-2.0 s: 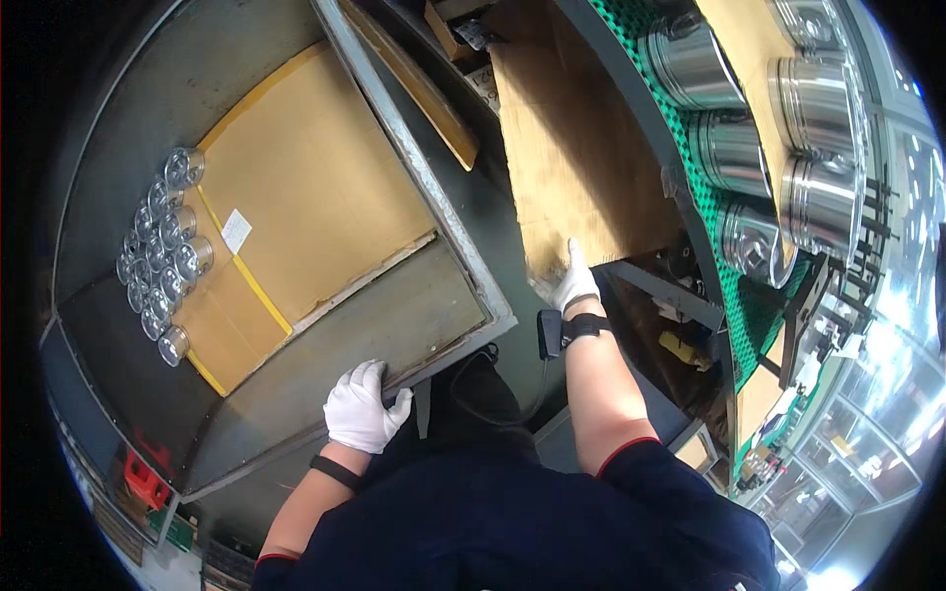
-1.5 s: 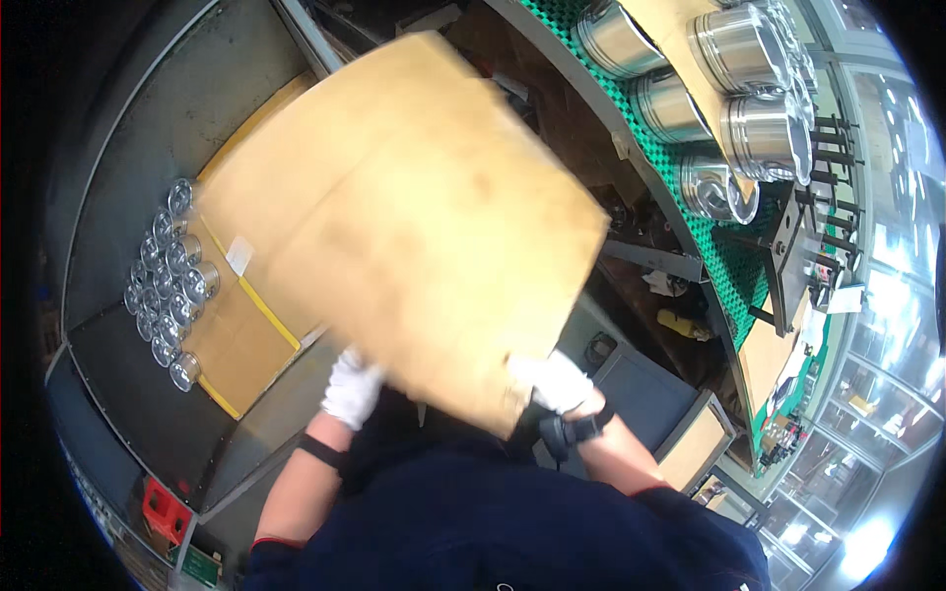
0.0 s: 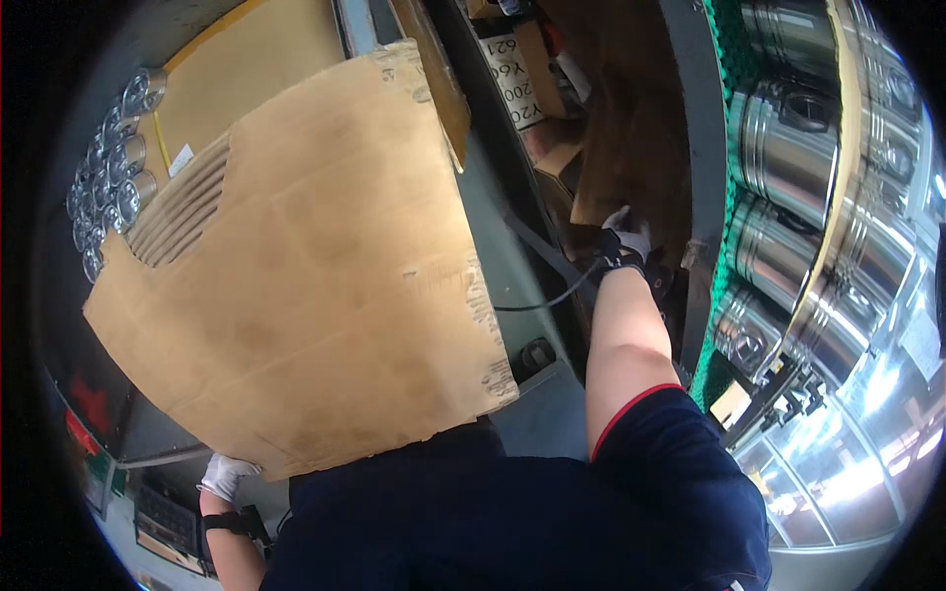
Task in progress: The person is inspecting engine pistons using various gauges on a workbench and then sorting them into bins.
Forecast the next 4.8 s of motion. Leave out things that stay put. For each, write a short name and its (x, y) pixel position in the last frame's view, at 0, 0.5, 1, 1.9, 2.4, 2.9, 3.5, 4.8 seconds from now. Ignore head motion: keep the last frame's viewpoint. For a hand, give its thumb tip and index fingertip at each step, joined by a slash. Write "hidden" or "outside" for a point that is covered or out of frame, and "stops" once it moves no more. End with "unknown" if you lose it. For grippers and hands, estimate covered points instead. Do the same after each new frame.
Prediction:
stained cardboard sheet with torn patch: (318, 273) (320, 270) (305, 269) (178, 310) (212, 318) (152, 382) (97, 317) hidden
large clean cardboard sheet: (628, 126) (644, 144) (527, 145) (440, 267) (451, 207) (284, 238) (299, 185) outside
left hand: (254, 471)/(253, 457) (255, 471)/(254, 458) (246, 455)/(246, 441) (139, 410)/(144, 386) (177, 414)/(182, 398) (180, 414)/(196, 403) (141, 398)/(131, 379) unknown
right hand: (644, 221)/(633, 212) (670, 244)/(665, 243) (585, 346)/(558, 373) (548, 436)/(542, 417) (556, 396)/(557, 373) (534, 402)/(525, 375) (519, 350)/(501, 325) outside

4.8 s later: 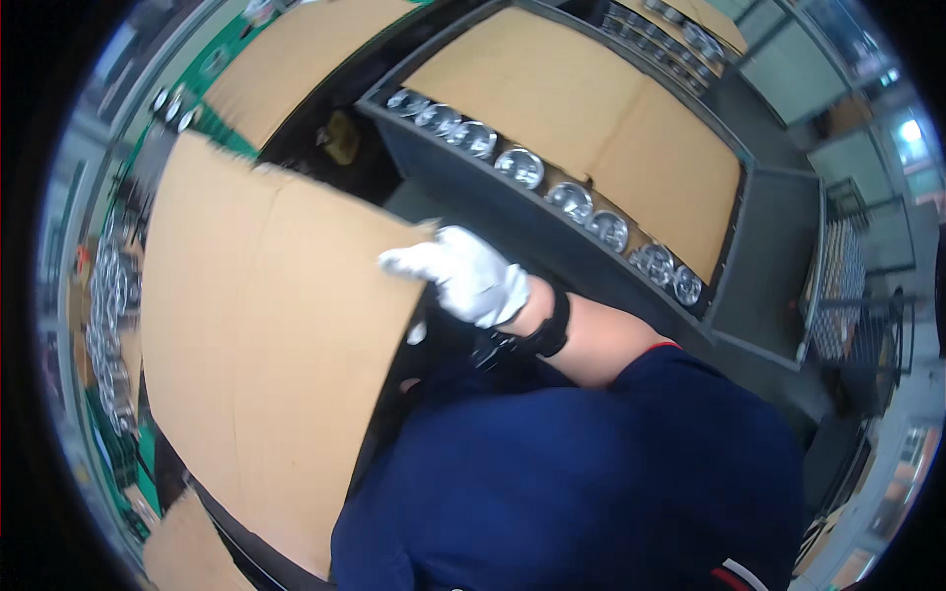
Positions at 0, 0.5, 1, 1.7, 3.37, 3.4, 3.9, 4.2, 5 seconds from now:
stained cardboard sheet with torn patch: (189, 550) (118, 211) outside outside (495, 120) (496, 121) (480, 96) (490, 93) (487, 90)
large clean cardboard sheet: (259, 347) (628, 118) (657, 165) (639, 192) (615, 120) stops
left hand: outside (117, 387)/(115, 387) (317, 30)/(294, 47) outside (457, 147)/(443, 156) (447, 133)/(435, 142) (397, 126)/(389, 120) (458, 134)/(471, 108) (474, 152)/(463, 143)
right hand: (405, 293)/(379, 274) (710, 261)/(702, 248) (706, 297)/(699, 299) (674, 333)/(671, 336) (537, 174)/(555, 189) (538, 175)/(555, 189) (536, 150)/(549, 169) (569, 174)/(579, 146) (563, 182)/(572, 144)

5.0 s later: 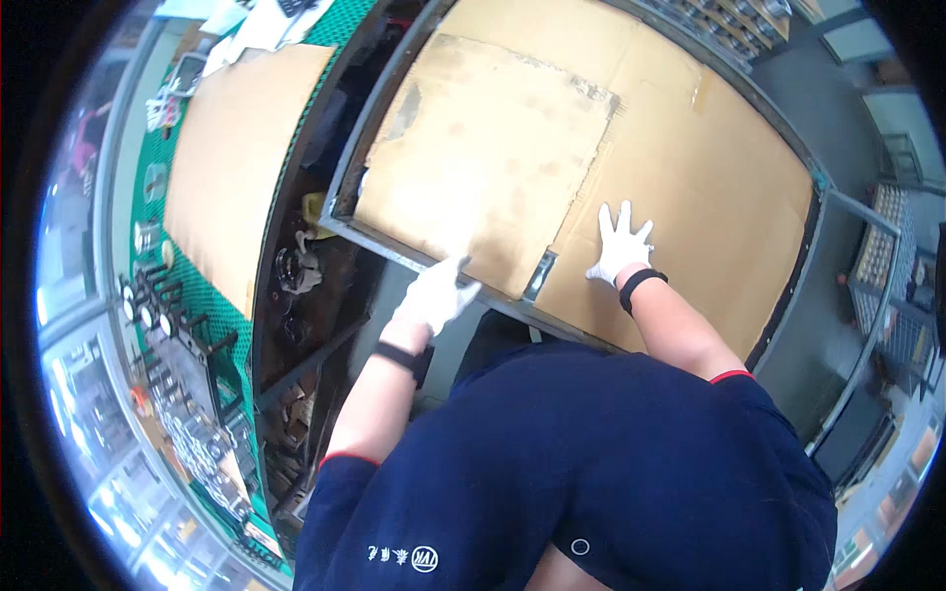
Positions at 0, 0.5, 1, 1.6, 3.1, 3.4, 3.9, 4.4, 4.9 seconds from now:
gray metal bin cart: hidden hidden (388, 527) (388, 527) (414, 535) (410, 537) (402, 538) (399, 541) (374, 548)
left hand: (476, 287)/(462, 258) outside (328, 521)/(314, 503) (420, 514)/(416, 515) (473, 529)/(470, 523) (470, 525)/(466, 521) (449, 529)/(447, 527) (439, 536)/(437, 534) (417, 537)/(415, 528)
right hand: (593, 274)/(606, 207) (616, 248)/(630, 210) (543, 234)/(546, 202) (356, 338)/(355, 326) (358, 414)/(367, 412) (344, 427)/(354, 420) (316, 431)/(323, 423) (309, 427)/(313, 416) (348, 480)/(347, 462)

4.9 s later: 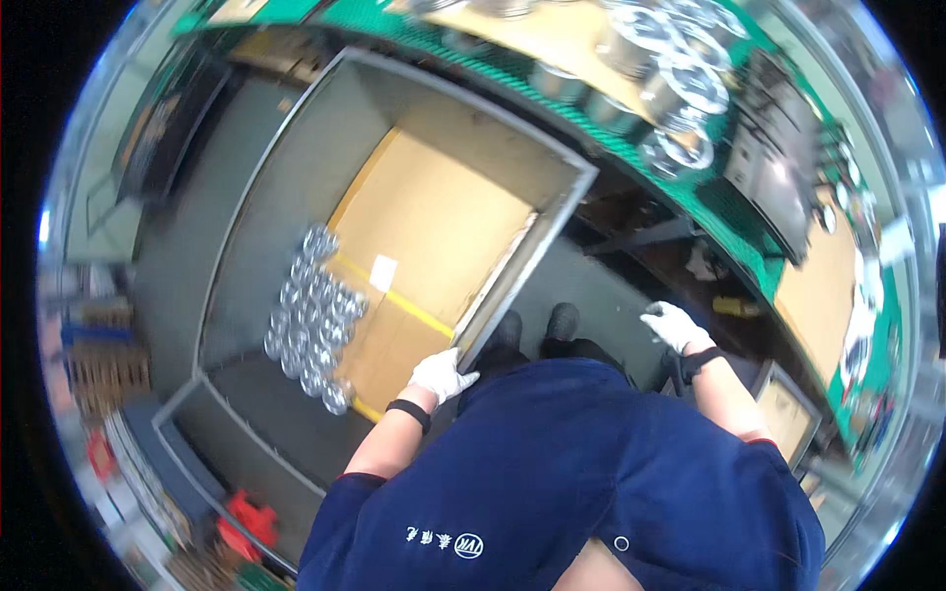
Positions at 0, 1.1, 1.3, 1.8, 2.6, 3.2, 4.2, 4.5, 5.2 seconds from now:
gray metal bin cart: (377, 266) (754, 79) stops
shiny aluminum piston: (684, 92) (640, 82) (701, 140) (789, 204) (773, 194) (776, 182) (781, 180) (781, 156) (781, 153)
left hand: (475, 378)/(457, 356) (700, 116)/(679, 96) (763, 120)/(739, 121) (824, 179)/(817, 191) (788, 205)/(809, 188) (793, 192)/(811, 177) (797, 192)/(814, 177) (796, 166)/(811, 153) (796, 161)/(810, 151)
right hand: (642, 319)/(648, 314) (786, 323)/(783, 313) (794, 268)/(787, 249) (810, 241)/(846, 198) (798, 235)/(789, 222) (796, 225)/(789, 215) (798, 225)/(807, 215) (797, 201)/(804, 198) (792, 196)/(803, 191)

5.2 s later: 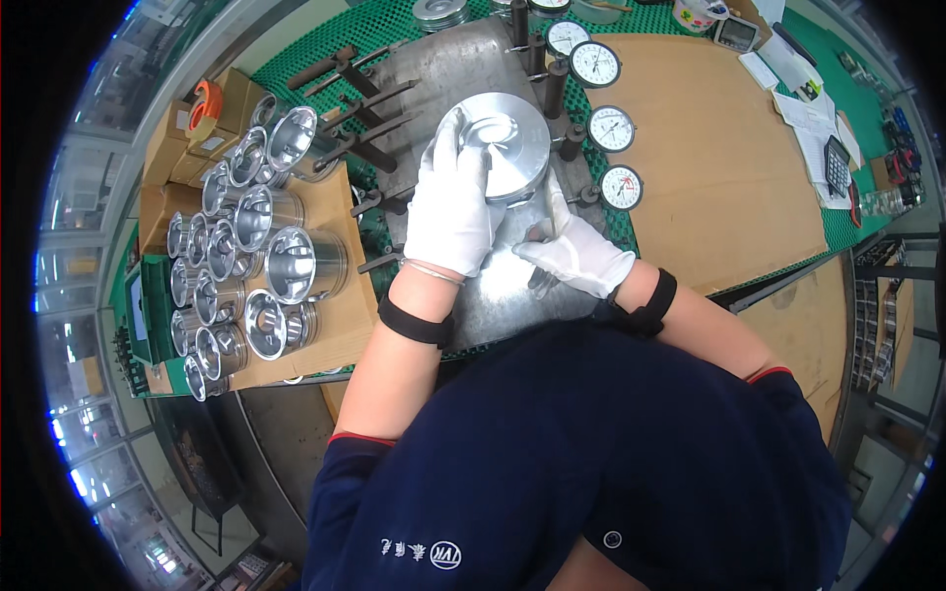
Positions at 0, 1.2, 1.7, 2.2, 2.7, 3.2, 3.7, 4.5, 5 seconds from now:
shiny aluminum piston: (495, 151) (482, 106) (483, 104) (483, 104) (484, 103) (494, 110) (492, 110) (480, 106) (480, 106)
left hand: (485, 190)/(479, 160) (472, 130)/(460, 104) (470, 131)/(463, 104) (474, 131)/(463, 103) (487, 141)/(464, 98) (515, 150)/(477, 64) (512, 144)/(469, 65) (388, 150)/(362, 134) (386, 142)/(372, 141)
right hand: (518, 250)/(554, 173) (485, 176)/(542, 108) (481, 174)/(538, 108) (481, 169)/(536, 106) (495, 169)/(541, 104) (507, 175)/(534, 105) (493, 176)/(548, 109) (525, 199)/(542, 123) (560, 189)/(565, 123)

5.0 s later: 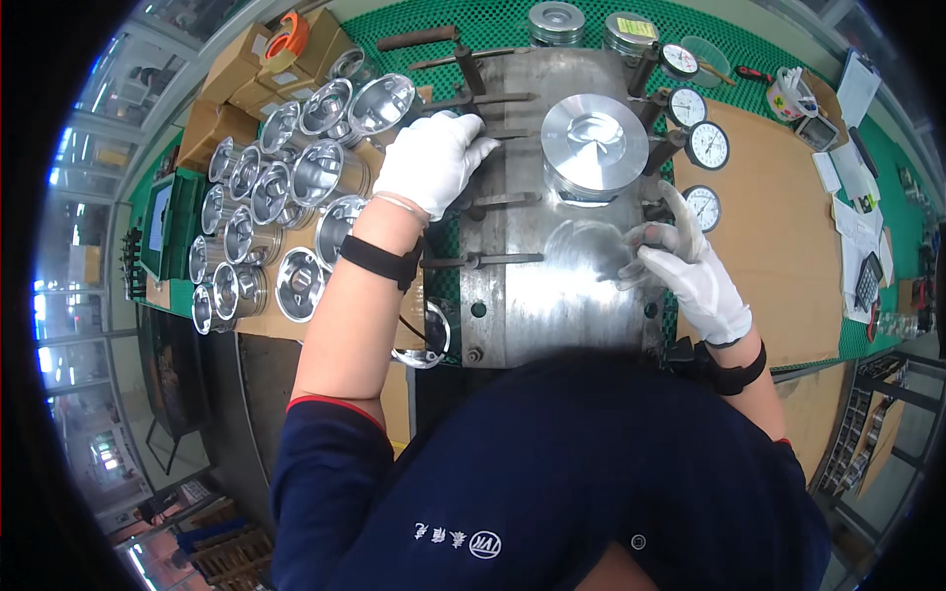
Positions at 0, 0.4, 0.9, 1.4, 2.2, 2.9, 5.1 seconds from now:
shiny aluminum piston: (594, 146) (594, 146) (594, 146) (594, 146) (601, 146) (601, 142) (741, 312)
left hand: (486, 143)/(471, 137) (475, 146)/(489, 129) (495, 142)/(485, 130) (585, 178)/(573, 91) (613, 190)/(609, 103) (609, 183)/(605, 98) (620, 340)/(632, 303)
right hand: (646, 252)/(662, 187) (647, 256)/(659, 193) (647, 255)/(661, 191) (651, 249)/(656, 198) (592, 221)/(647, 167) (589, 221)/(632, 163) (759, 316)/(752, 296)

